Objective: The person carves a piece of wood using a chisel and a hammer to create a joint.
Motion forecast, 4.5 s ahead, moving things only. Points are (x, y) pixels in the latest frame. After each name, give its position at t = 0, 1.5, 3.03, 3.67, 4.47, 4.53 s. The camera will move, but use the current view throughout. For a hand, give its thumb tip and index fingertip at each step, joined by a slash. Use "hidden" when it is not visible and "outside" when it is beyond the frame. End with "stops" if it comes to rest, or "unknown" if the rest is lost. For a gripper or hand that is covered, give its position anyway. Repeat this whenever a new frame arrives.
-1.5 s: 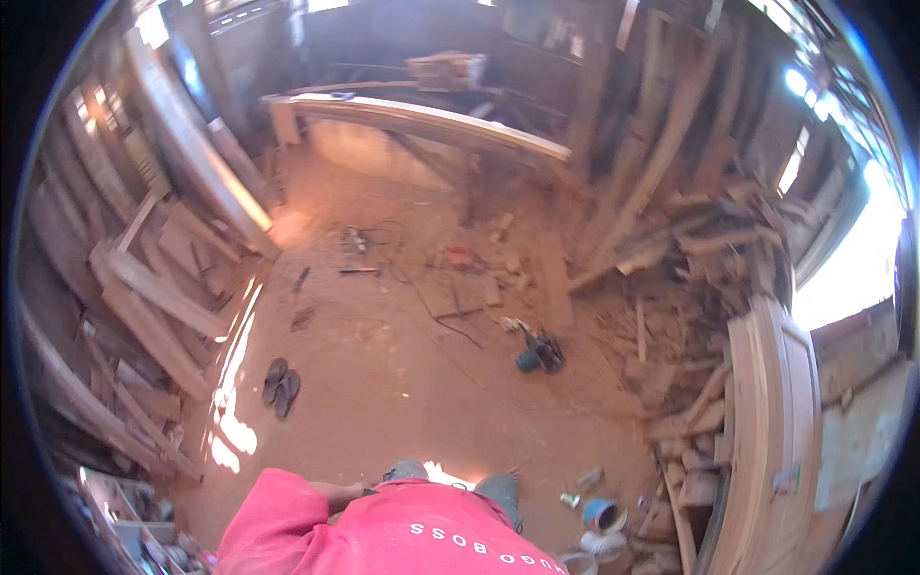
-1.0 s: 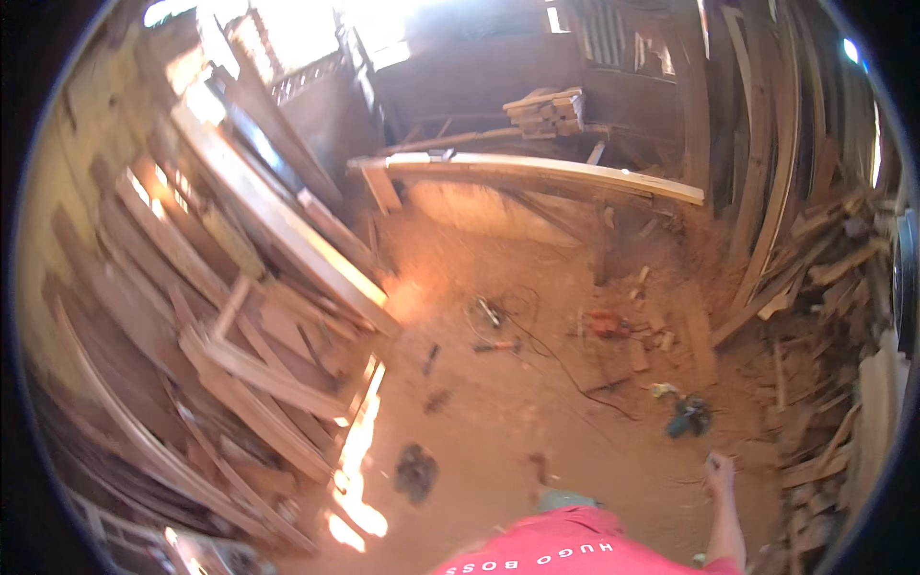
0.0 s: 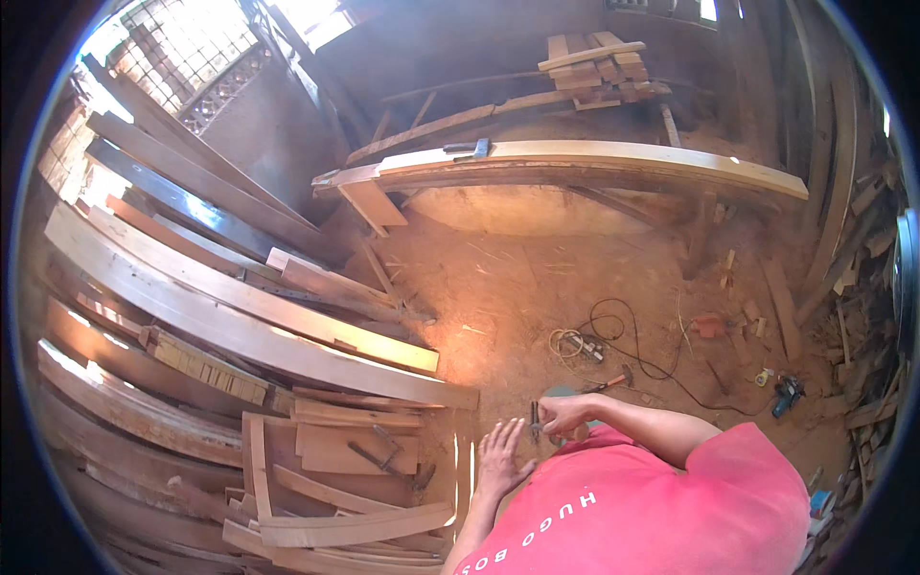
wooden-handled chisel: (535, 421) (354, 225) (447, 73) (479, 102) stops
short-handled steel hatchet: (476, 148) (476, 148) (355, 171) (395, 114) (405, 101) (404, 102)
left hand: (529, 456)/(516, 422) (366, 224)/(367, 228) (455, 69)/(458, 69) (476, 106)/(479, 106) stops
right hand: (548, 431)/(554, 434) (456, 144)/(459, 152) (367, 189)/(368, 191) (389, 142)/(388, 148) (399, 126)/(398, 135) (399, 126)/(398, 135)

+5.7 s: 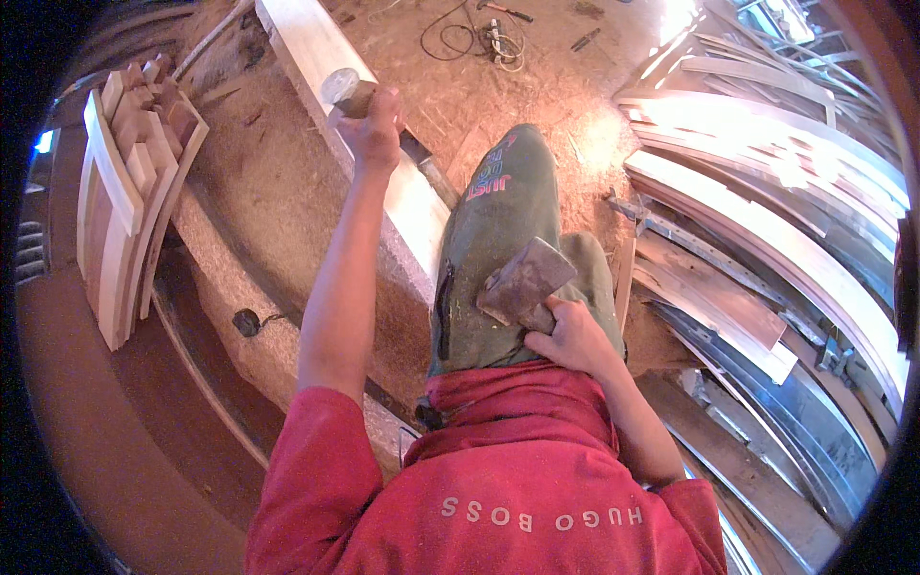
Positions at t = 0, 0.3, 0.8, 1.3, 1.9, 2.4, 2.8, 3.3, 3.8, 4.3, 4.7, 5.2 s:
wooden-handled chisel: (371, 112) (374, 115) (385, 139) (367, 142) (384, 158) (380, 142) (458, 201) (461, 204) (451, 203) (462, 183) (460, 165) (462, 146)
short-handled steel hatchet: (528, 290) (526, 285) (440, 81) (405, 3) (381, 117) (427, 60) (589, 156) (636, 225) (610, 229) (607, 215) (710, 190) (786, 145)
left hand: (392, 90)/(377, 95) (399, 92)/(389, 104) (417, 119)/(367, 106) (400, 132)/(362, 121) (427, 136)/(406, 114) (389, 132)/(374, 123) (486, 188)/(469, 189) (499, 200)/(481, 202) (487, 193)/(469, 195) (495, 172)/(478, 173) (492, 155)/(470, 157) (503, 147)/(471, 140)
right hand: (530, 341)/(539, 315) (528, 336)/(540, 311) (448, 161)/(473, 120) (390, 147)/(416, 97) (440, 171)/(457, 132) (448, 144)/(474, 116) (553, 212)/(580, 205) (592, 255)/(602, 266) (569, 262)/(582, 269) (568, 250)/(579, 258) (620, 219)/(624, 210) (614, 194)/(627, 171)

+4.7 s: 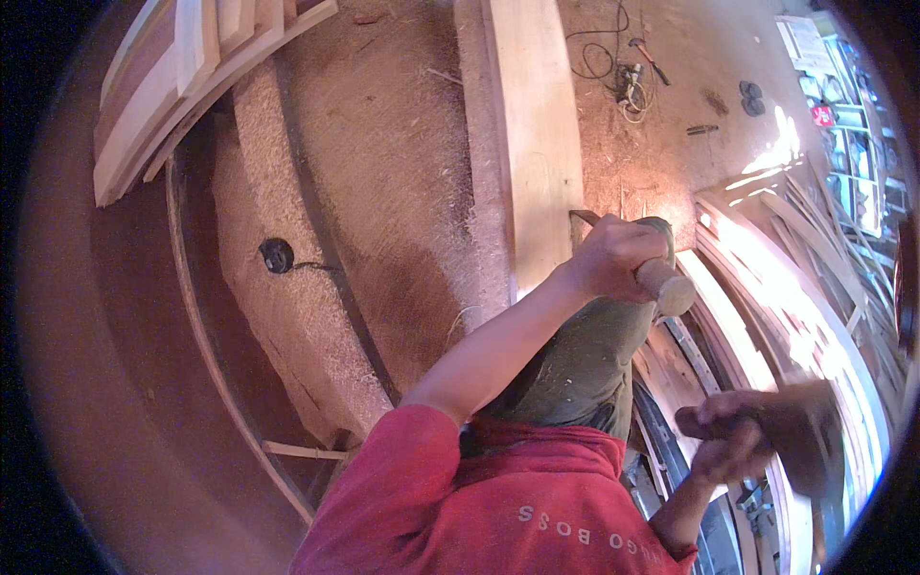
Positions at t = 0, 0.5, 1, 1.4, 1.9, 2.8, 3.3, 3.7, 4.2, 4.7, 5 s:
wooden-handled chisel: (635, 260) (641, 239) (634, 235) (629, 233) (615, 216) (515, 142) (529, 135) (531, 137) (520, 113) (617, 155) (620, 159)
short-handled steel hatchet: (791, 431) (832, 445) (737, 300) (732, 291) (723, 325) (595, 389) (594, 374) (595, 380) (598, 364) (638, 378) (657, 383)
left hand: (667, 274)/(651, 263) (672, 266)/(656, 244) (668, 263)/(654, 240) (665, 255)/(652, 234) (632, 230)/(621, 200) (555, 166)/(516, 155) (557, 164)/(512, 160) (555, 164)/(519, 163) (557, 136)/(521, 135) (650, 172)/(633, 178) (650, 179)/(630, 188)
right hand: (745, 417)/(738, 396) (753, 402)/(759, 380) (717, 340)/(723, 343) (711, 329)/(721, 338) (684, 348)/(693, 344) (590, 419)/(597, 408) (604, 405)/(602, 393) (612, 403)/(601, 391) (595, 404)/(598, 381) (610, 414)/(615, 402) (626, 417)/(630, 401)

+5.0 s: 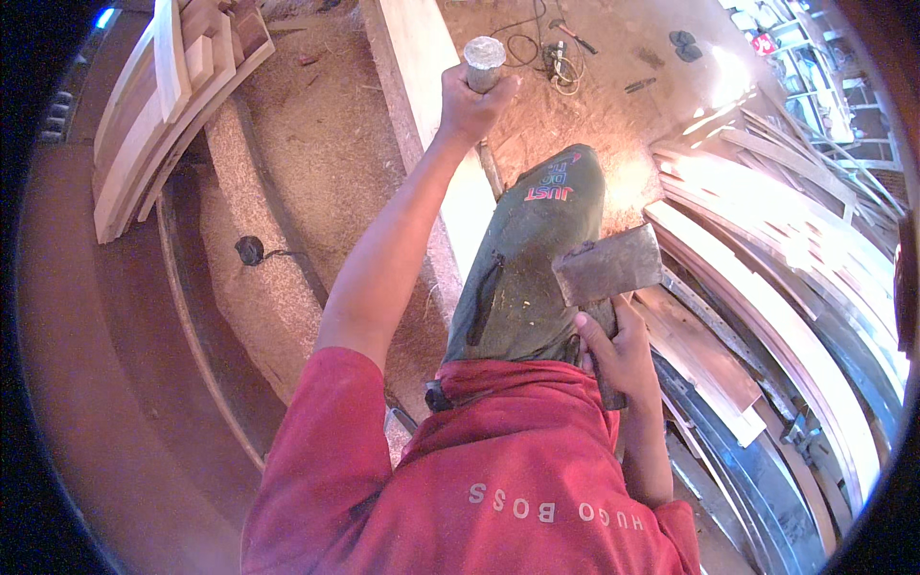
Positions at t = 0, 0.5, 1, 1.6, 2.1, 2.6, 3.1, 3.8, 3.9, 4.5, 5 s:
wooden-handled chisel: (482, 75) (487, 77) (487, 77) (505, 109) (487, 89) (488, 99) (490, 113) (491, 80) (493, 85) (493, 91) (489, 120)
short-handled steel hatchet: (605, 275) (603, 280) (597, 283) (604, 260) (642, 165) (542, 42) (538, 63) (619, 113) (612, 121) (605, 98) (548, 74)
left hand: (515, 82)/(501, 95) (519, 82)/(505, 92) (519, 83)/(503, 95) (532, 116)/(522, 109) (522, 102)/(508, 108) (521, 103)/(506, 106) (521, 108)/(514, 106) (515, 93)/(504, 106) (517, 97)/(506, 110) (517, 103)/(507, 113) (519, 123)/(514, 120)
right hand: (580, 316)/(587, 305) (577, 321)/(584, 310) (573, 322)/(580, 320) (579, 300)/(589, 297) (611, 225)/(626, 214) (550, 88)/(568, 57) (558, 112)/(579, 86) (598, 181)/(613, 167) (597, 188)/(611, 173) (589, 167)/(608, 149) (555, 130)/(583, 113)

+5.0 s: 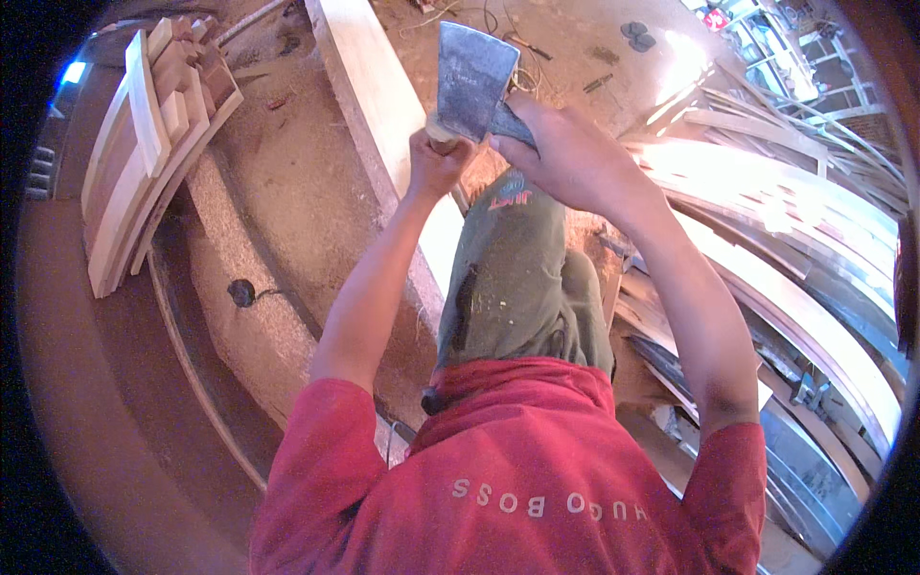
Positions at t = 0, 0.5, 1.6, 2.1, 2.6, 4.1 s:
wooden-handled chisel: (441, 139) (436, 127) (447, 151) (456, 171) (432, 134) (449, 149)
short-handled steel hatchet: (479, 89) (558, 96) (480, 93) (536, 129) (565, 144) (538, 65)
left hand: (469, 138)/(464, 136) (471, 131)/(463, 135) (476, 150)/(468, 149) (484, 160)/(472, 152) (460, 134)/(454, 144) (475, 157)/(468, 161)
right hand: (492, 139)/(518, 119) (543, 162)/(559, 141) (497, 146)/(526, 122) (532, 198)/(556, 174) (549, 209)/(573, 195) (506, 125)/(538, 105)

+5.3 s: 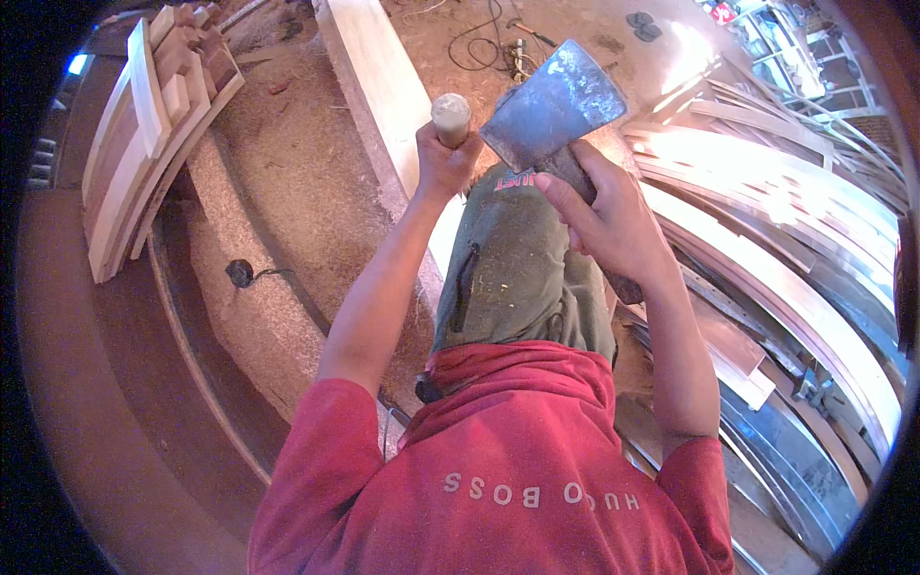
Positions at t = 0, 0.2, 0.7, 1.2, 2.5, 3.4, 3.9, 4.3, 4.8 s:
wooden-handled chisel: (450, 126) (451, 127) (448, 136) (459, 148) (456, 128) (451, 172) (464, 122) (520, 161) (516, 151)
short-handled steel hatchet: (553, 118) (552, 120) (542, 71) (532, 54) (551, 65) (491, 142) (625, 196) (648, 194) (669, 144)
left hand: (475, 131)/(466, 140) (476, 135)/(466, 142) (475, 141)/(470, 148) (483, 153)/(476, 158) (479, 136)/(472, 149) (489, 165)/(482, 163) (491, 115)/(474, 102) (557, 166)/(546, 150) (551, 154)/(537, 140)
right hand: (542, 180)/(561, 175) (540, 184)/(559, 168) (524, 145)/(549, 131) (508, 130)/(533, 104) (529, 125)/(557, 111) (520, 183)/(537, 156) (607, 223)/(608, 226) (627, 209)/(626, 216) (635, 157)/(634, 169)

